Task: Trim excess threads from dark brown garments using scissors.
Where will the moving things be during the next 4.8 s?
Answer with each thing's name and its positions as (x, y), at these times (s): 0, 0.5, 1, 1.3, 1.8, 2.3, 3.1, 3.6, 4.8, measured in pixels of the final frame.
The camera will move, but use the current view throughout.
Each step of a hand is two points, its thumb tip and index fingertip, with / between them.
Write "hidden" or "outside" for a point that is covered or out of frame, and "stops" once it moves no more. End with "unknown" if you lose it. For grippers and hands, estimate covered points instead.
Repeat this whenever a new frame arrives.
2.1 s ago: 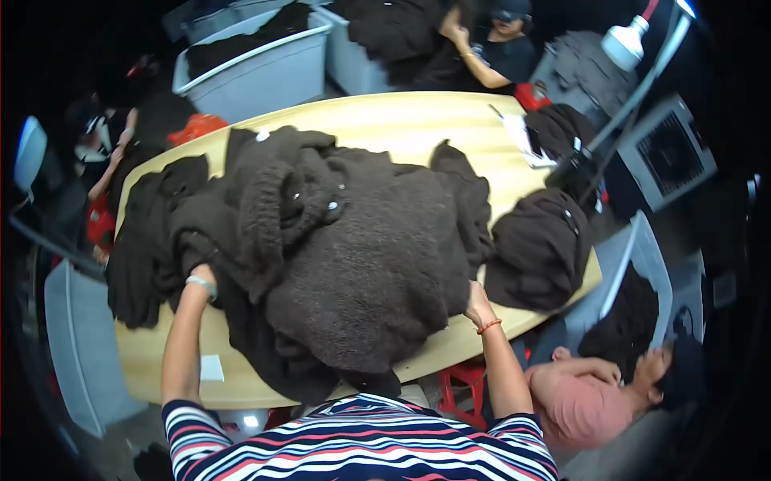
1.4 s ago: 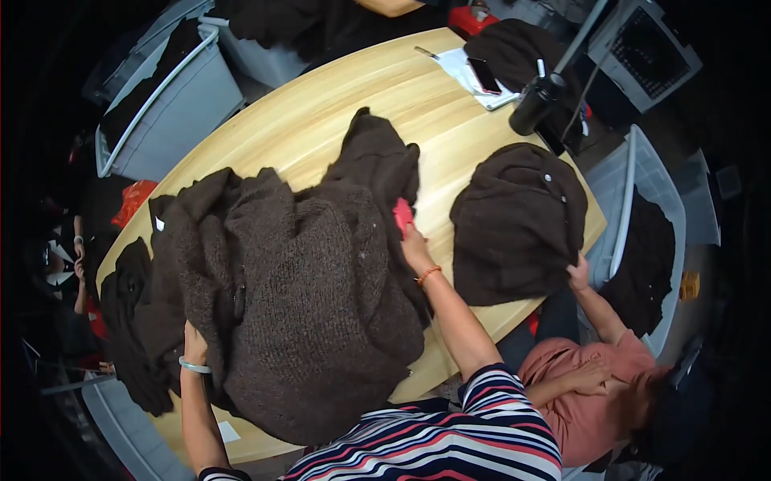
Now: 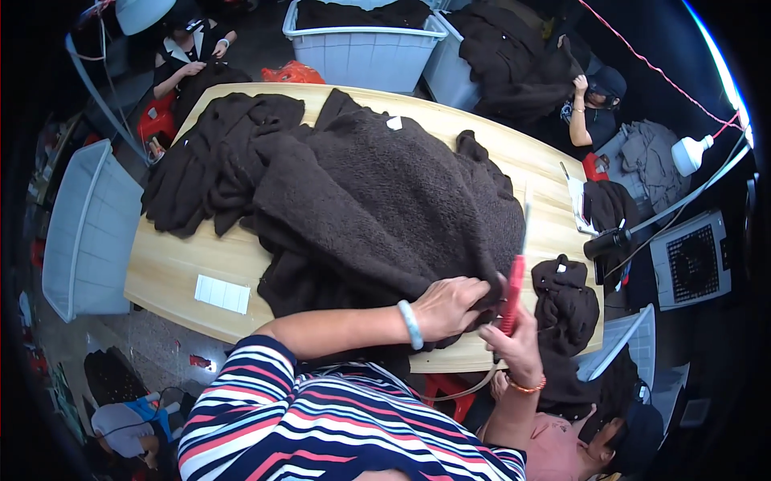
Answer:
red-handled air blow gun: (514, 286) (538, 242) (598, 154) (557, 238) (481, 351) (474, 356) (456, 376) (479, 370) (496, 361)
dark brown knit cardigan: (379, 204) (405, 217) (416, 239) (443, 236) (421, 237) (421, 239) (428, 232) (427, 239) (420, 255)
left hand: (479, 312)/(479, 294) (311, 241)/(330, 225) (362, 150)/(351, 148) (446, 273)/(455, 243) (452, 287)/(473, 256) (430, 322)/(452, 299) (439, 293)/(455, 277) (462, 186)/(459, 178) (414, 320)/(436, 313)
right hand: (483, 321)/(494, 283) (504, 276)/(511, 285) (580, 159)/(578, 170) (549, 248)/(558, 253) (480, 365)/(489, 358) (468, 372)/(481, 369) (453, 391)/(461, 382) (474, 377)/(482, 367) (490, 369)/(496, 358)

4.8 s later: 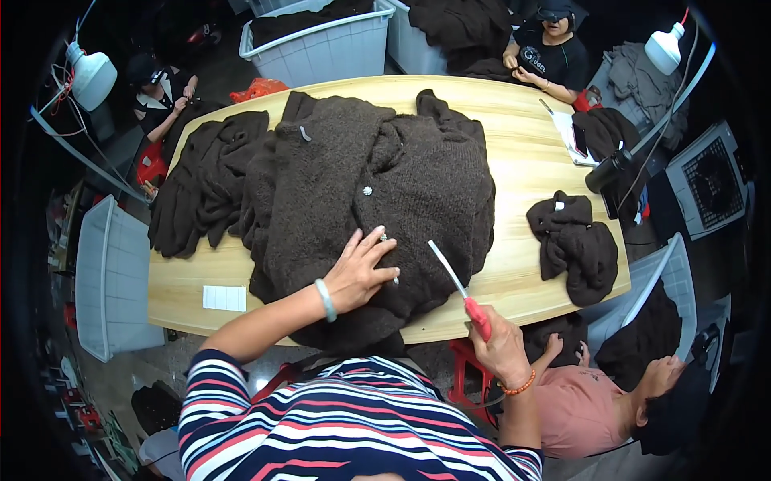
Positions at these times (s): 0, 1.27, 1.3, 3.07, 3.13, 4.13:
red-handled air blow gun: (476, 315) (438, 322) (434, 318) (395, 325) (390, 333) hidden
dark brown knit cardigan: (367, 216) (357, 216) (358, 215) (339, 225) (330, 226) (516, 135)
left hand: (378, 284)/(397, 271) (347, 195)/(334, 172) (340, 181)/(321, 155) (291, 302)/(266, 273) (282, 299)/(267, 275) (396, 156)/(421, 117)
right hand: (471, 325)/(475, 311) (435, 335)/(442, 324) (431, 330)/(439, 320) (404, 339)/(404, 327) (401, 345)/(400, 333) (532, 191)/(537, 166)

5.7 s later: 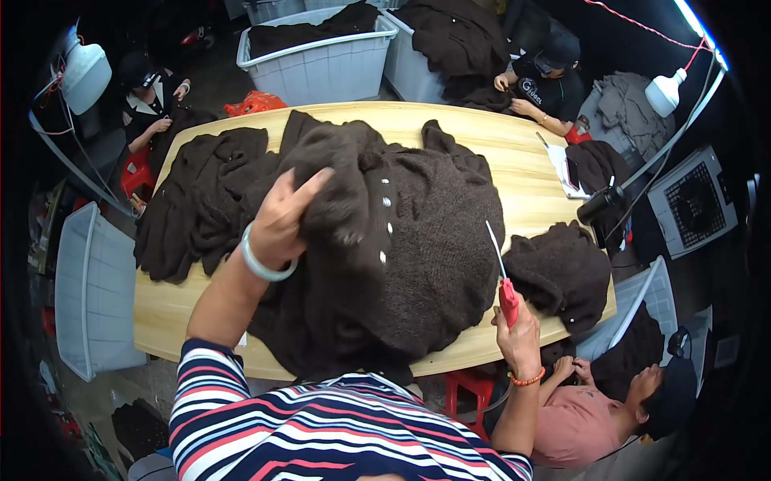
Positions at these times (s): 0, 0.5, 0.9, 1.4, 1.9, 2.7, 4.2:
red-handled air blow gun: (507, 298) (452, 312) (488, 314) (460, 346) (450, 351) (439, 378) (357, 142)
dark brown knit cardigan: (385, 234) (365, 247) (374, 244) (389, 242) (386, 239) (380, 250) (345, 247)
left hand: (331, 208)/(335, 169) (308, 285)/(292, 256) (429, 275)/(425, 274) (424, 278)/(433, 243) (421, 279)/(431, 245) (377, 298)/(382, 274) (415, 347)/(421, 337)
right hand: (500, 310)/(506, 290) (449, 325)/(450, 301) (482, 327)/(484, 303) (457, 358)/(461, 339) (449, 368)/(458, 355) (440, 391)/(443, 374) (354, 162)/(372, 157)

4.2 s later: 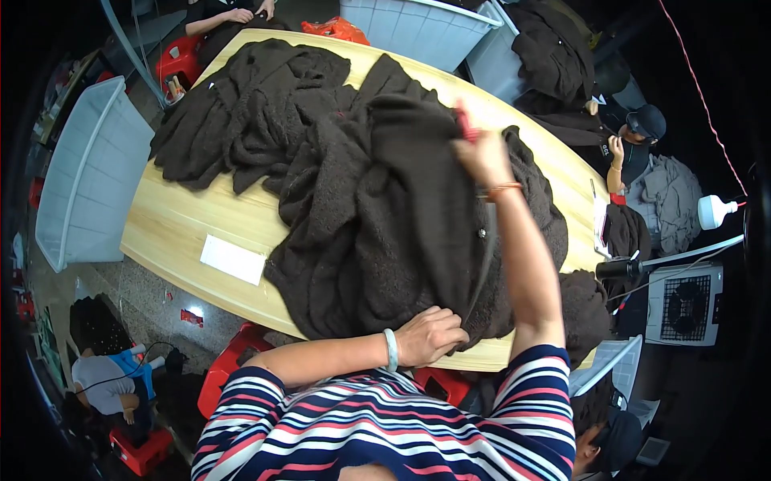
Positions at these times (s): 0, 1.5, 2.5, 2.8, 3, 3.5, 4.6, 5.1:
red-handled air blow gun: (464, 124) (506, 319) (495, 352) (514, 339) (518, 307) (515, 245) (499, 376) hidden
dark brown knit cardigan: (416, 222) (468, 226) (461, 232) (463, 229) (443, 220) (450, 224) (473, 233) (515, 249)
left hand: (454, 345)/(464, 338) (478, 244)/(477, 243) (462, 266)/(458, 254) (471, 198)/(456, 182) (473, 172)/(457, 153) (474, 187)/(471, 178) (399, 273)/(421, 262) (488, 349)/(485, 314)
right hand: (454, 142)/(470, 144) (507, 334)/(512, 331) (497, 370)/(502, 360) (511, 353)/(516, 339) (515, 324)/(520, 312) (517, 262)/(522, 262) (491, 388)/(498, 370) (466, 238)/(471, 210)

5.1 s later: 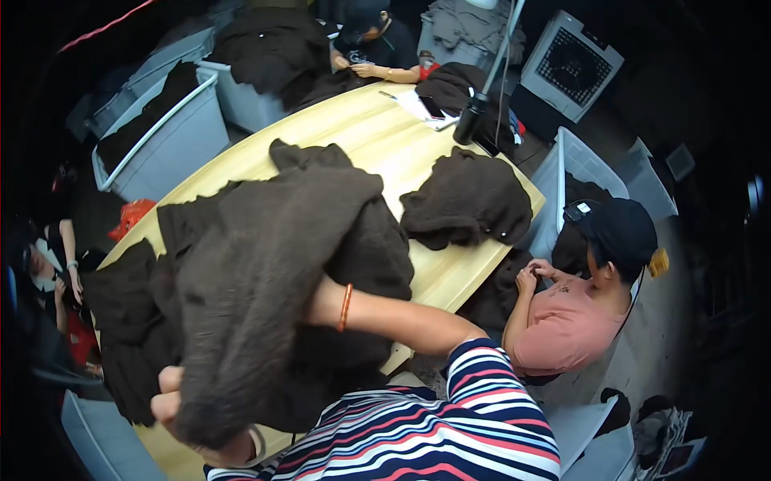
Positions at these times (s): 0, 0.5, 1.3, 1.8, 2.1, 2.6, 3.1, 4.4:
red-handled air blow gun: hidden hidden (489, 271) (430, 288) (431, 300) (414, 277) (394, 294) (336, 334)
dark brown knit cardigan: (271, 277) (463, 132) (463, 191) stops
dark brown knit cardigan: hidden (317, 229) (317, 229) (314, 255) (318, 250) (294, 258) (310, 261) (293, 282)
left hand: (204, 419)/(201, 394) (428, 160)/(420, 139) (430, 245)/(430, 211) (282, 354)/(282, 343) (340, 337)/(304, 276) (205, 167)/(202, 165) (270, 279)/(277, 264) (300, 328)/(296, 310)
right hand: (269, 290)/(251, 270) (490, 135)/(496, 111) (485, 279)/(485, 256) (435, 300)/(424, 271) (435, 309)/(426, 283) (420, 286)/(407, 256) (396, 301)/(387, 267) (341, 347)/(345, 336)

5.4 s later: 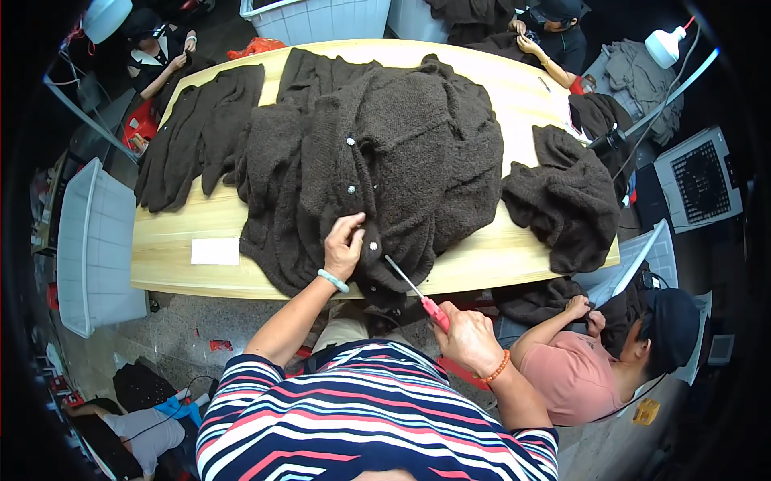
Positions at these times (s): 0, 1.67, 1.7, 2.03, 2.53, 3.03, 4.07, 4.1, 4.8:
red-handled air blow gun: (435, 313) (442, 241) (428, 239) (407, 168) (577, 51) (445, 196) (465, 238) (459, 231) (468, 242)
dark brown knit cardigan: (392, 168) (385, 134) (386, 135) (379, 129) (422, 16) (412, 112) (403, 121) (403, 121) (397, 117)
left hand: (361, 231)/(361, 214) (383, 226)/(379, 202) (386, 222)/(385, 202) (366, 198)/(374, 178) outside (330, 124)/(328, 111) (417, 182)/(421, 179) (417, 183)/(421, 181) (407, 187)/(416, 182)
right hand: (435, 327)/(443, 317) (436, 248)/(443, 231) (421, 243)/(425, 223) (407, 181)/(403, 164) (541, 64)/(542, 47) (443, 202)/(443, 187) (458, 250)/(473, 245) (453, 244)/(467, 239) (459, 252)/(464, 241)

